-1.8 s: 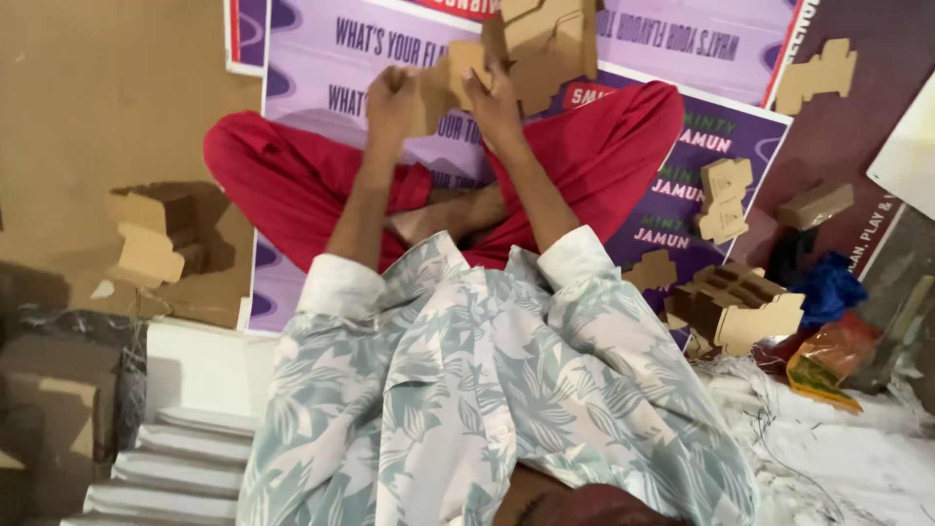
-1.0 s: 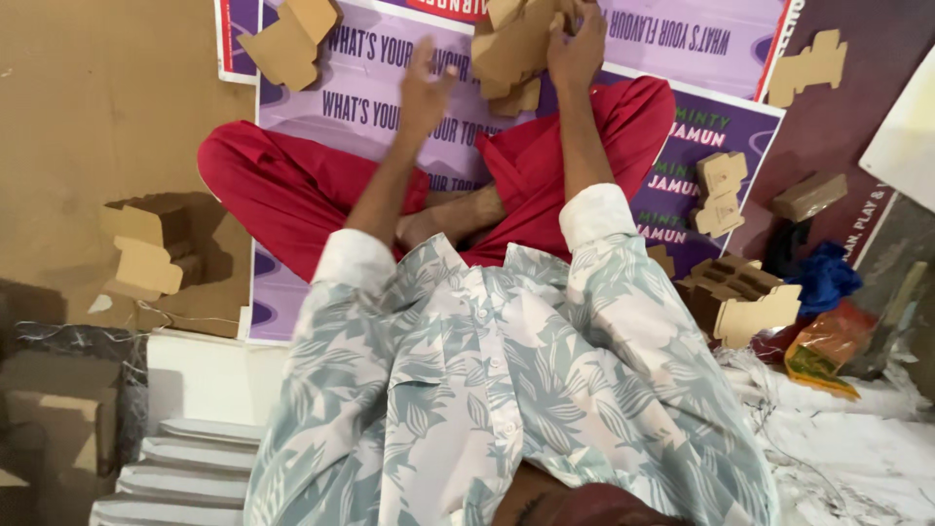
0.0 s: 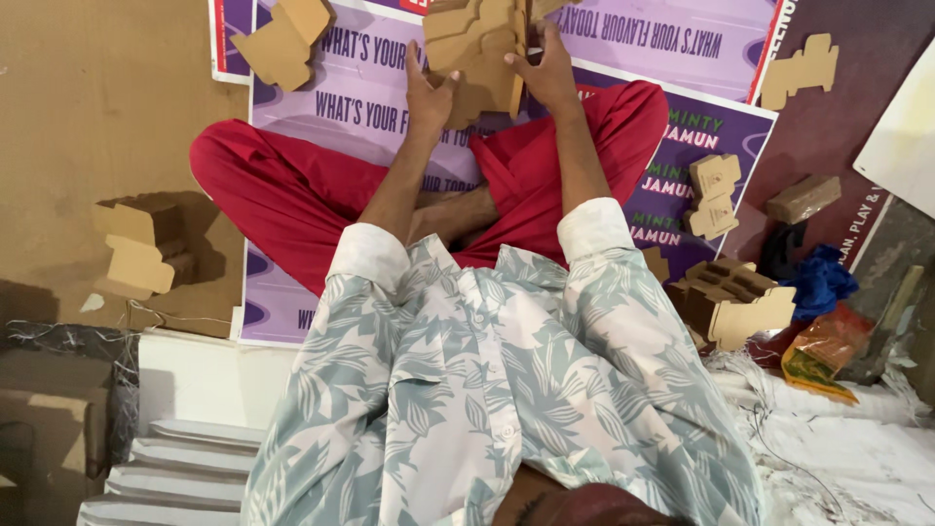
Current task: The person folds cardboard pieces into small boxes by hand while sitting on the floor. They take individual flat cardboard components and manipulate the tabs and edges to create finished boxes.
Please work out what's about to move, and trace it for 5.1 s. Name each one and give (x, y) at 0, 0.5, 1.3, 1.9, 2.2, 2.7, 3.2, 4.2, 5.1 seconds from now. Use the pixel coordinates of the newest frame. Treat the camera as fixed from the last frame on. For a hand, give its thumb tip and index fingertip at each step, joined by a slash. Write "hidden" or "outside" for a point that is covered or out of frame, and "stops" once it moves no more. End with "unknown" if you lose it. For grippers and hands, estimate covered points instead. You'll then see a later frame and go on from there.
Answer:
bundle of brown cardboard box blanks: (473, 53) (427, 35) (425, 70) (443, 68) (461, 74) (409, 90) (411, 96) (421, 87) (419, 93)
left hand: (463, 58)/(428, 19) (417, 58)/(384, 31) (417, 85)/(412, 41) (447, 85)/(424, 75) (475, 92)/(441, 82) (400, 97)/(349, 67) (390, 77)/(350, 54) (423, 96)/(372, 55) (385, 82)/(385, 86)
right hand: (490, 45)/outside (467, 61)/(469, 4) (441, 76)/(448, 16) (466, 37)/(460, 64) (507, 24)/(481, 51) (428, 98)/(430, 69) (426, 108)/(429, 71) (439, 86)/(441, 50) (442, 81)/(463, 103)

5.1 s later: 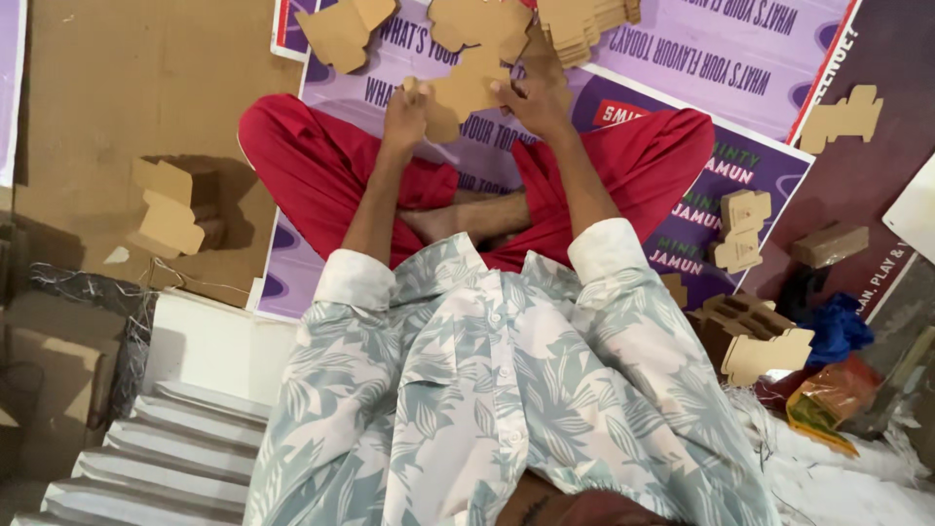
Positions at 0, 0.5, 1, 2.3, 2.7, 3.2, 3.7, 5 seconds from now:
bundle of brown cardboard box blanks: (462, 91) (457, 98) (453, 87) (457, 87) (432, 91) (423, 69) (417, 76) outside
left hand: (432, 76)/(430, 80) (486, 45)/(477, 68) (470, 65)/(458, 74) (442, 61)/(452, 58) (399, 74)/(407, 68) (388, 60)/(389, 59) (371, 53)/(385, 65) (343, 1)/outside
right hand: (487, 82)/(503, 106) (466, 77)/(483, 77) (461, 91)/(466, 84) (455, 61)/(475, 45) (464, 70)/(458, 52) (439, 79)/(450, 48) (420, 89)/(425, 56) (517, 55)/(522, 41)

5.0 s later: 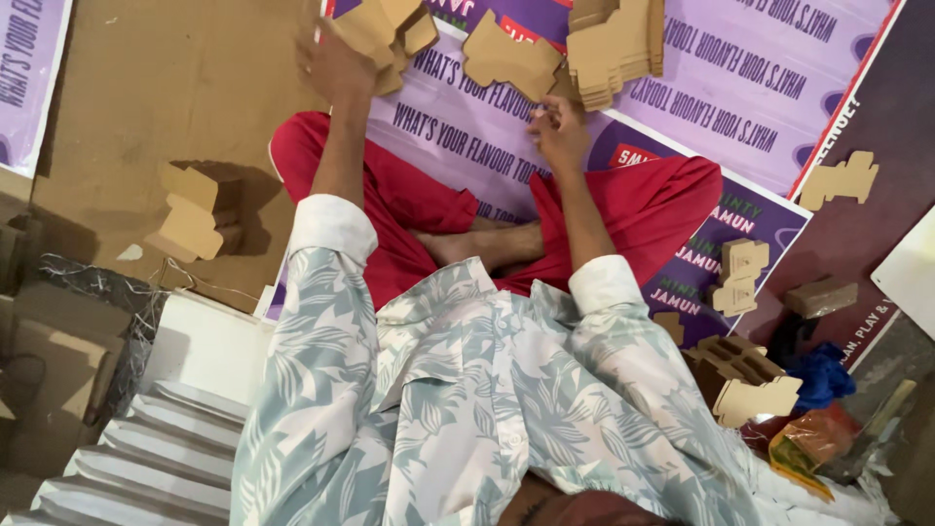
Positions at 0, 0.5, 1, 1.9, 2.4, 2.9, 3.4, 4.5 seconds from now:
bundle of brown cardboard box blanks: (380, 32) (409, 27) (383, 57) stops
thin bundle of brown cardboard box blanks: (511, 58) (511, 58) (511, 58) (496, 136) (507, 152) (490, 149) (501, 125) (482, 125)
small batch of brown cardboard blanks: hidden hidden (613, 60) (595, 71) (558, 89) (493, 140) hidden hidden
left hand: (374, 43)/outside (404, 68)/outside unknown
right hand: (534, 106)/(538, 93) (524, 108)/(530, 92) (531, 110)/(542, 88) (637, 63)/(657, 64) (581, 73)/(592, 68) (505, 173)/(514, 129) (504, 135)/(520, 99) (498, 106)/(519, 116)

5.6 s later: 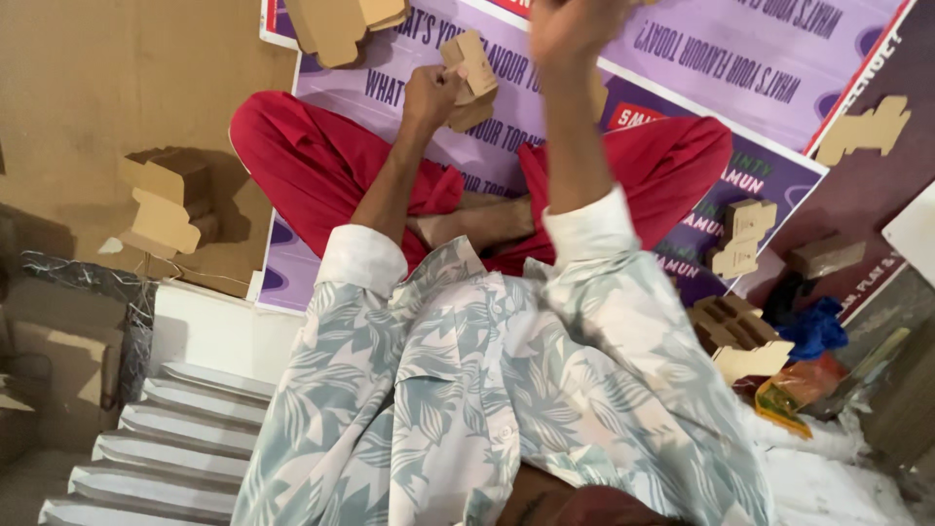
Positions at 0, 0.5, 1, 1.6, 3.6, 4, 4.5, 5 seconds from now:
thin bundle of brown cardboard box blanks: (467, 82) (460, 78) (491, 89) (485, 98) (353, 16) (351, 14) (341, 20) (341, 20)
left hand: (468, 62)/(461, 77) (459, 51)/(455, 65) (466, 58)/(432, 37) (449, 94)/(443, 84) (391, 52)/outside (373, 11)/outside (488, 58)/outside (583, 48)/outside

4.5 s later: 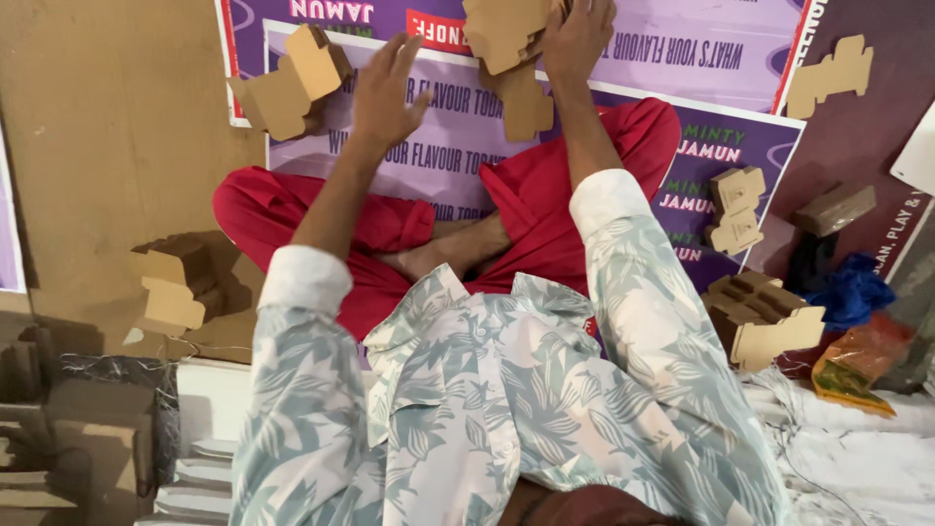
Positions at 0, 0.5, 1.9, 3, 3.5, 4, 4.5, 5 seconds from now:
bundle of brown cardboard box blanks: (511, 21) (506, 20) (434, 124) (431, 125) (423, 113) (422, 125) (424, 112) (430, 118)
left hand: (433, 90)/(416, 25) (516, 59)/outside (420, 143)/(397, 112) (398, 125)/(368, 97) (378, 106)/(374, 86) (446, 67)/(428, 91) (432, 93)/(428, 101) (427, 102)/(421, 114)

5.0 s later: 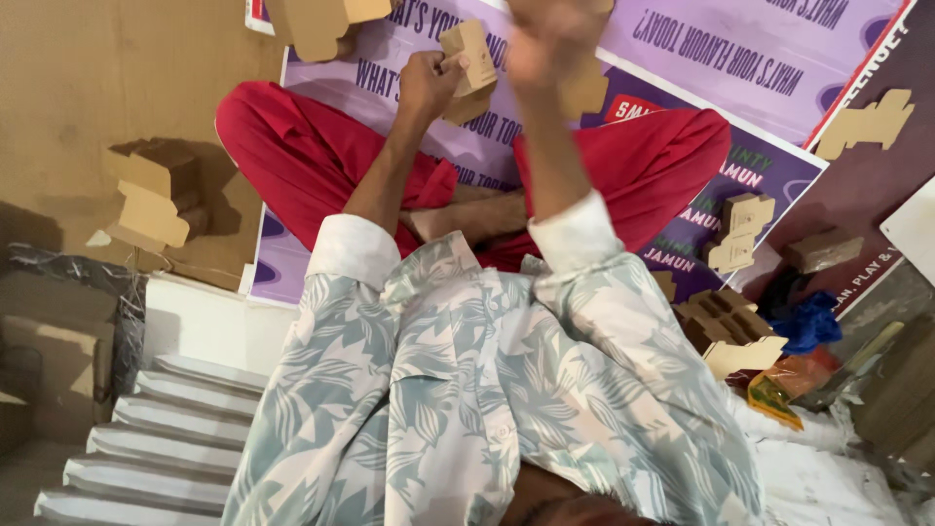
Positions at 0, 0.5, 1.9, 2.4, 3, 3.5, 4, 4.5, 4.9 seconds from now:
bundle of brown cardboard box blanks: (467, 70) (492, 53) outside outside (331, 21) stops
small stack of flat cardboard blanks: (606, 41) (606, 41) (606, 41) (585, 7) (553, 29) (492, 153) (496, 170) (496, 170) hidden
flat brown cardboard cutout: (583, 82) (583, 82) (583, 82) (583, 82) (583, 82) (561, 60) (502, 83) (499, 116) (479, 135)
left hand: (469, 53)/(458, 63) (484, 39)/(467, 20) outside outside (507, 89)/(518, 57) (469, 109)/(466, 94) (490, 87)/(489, 43) (461, 80)/(464, 54) (463, 111)/(457, 80)
right hand: outside (492, 33)/(508, 24) (470, 74)/(465, 59) outside (599, 2)/outside (553, 66)/(591, 26) (512, 77)/(517, 66) (511, 123)/(519, 107) (499, 141)/(507, 122)

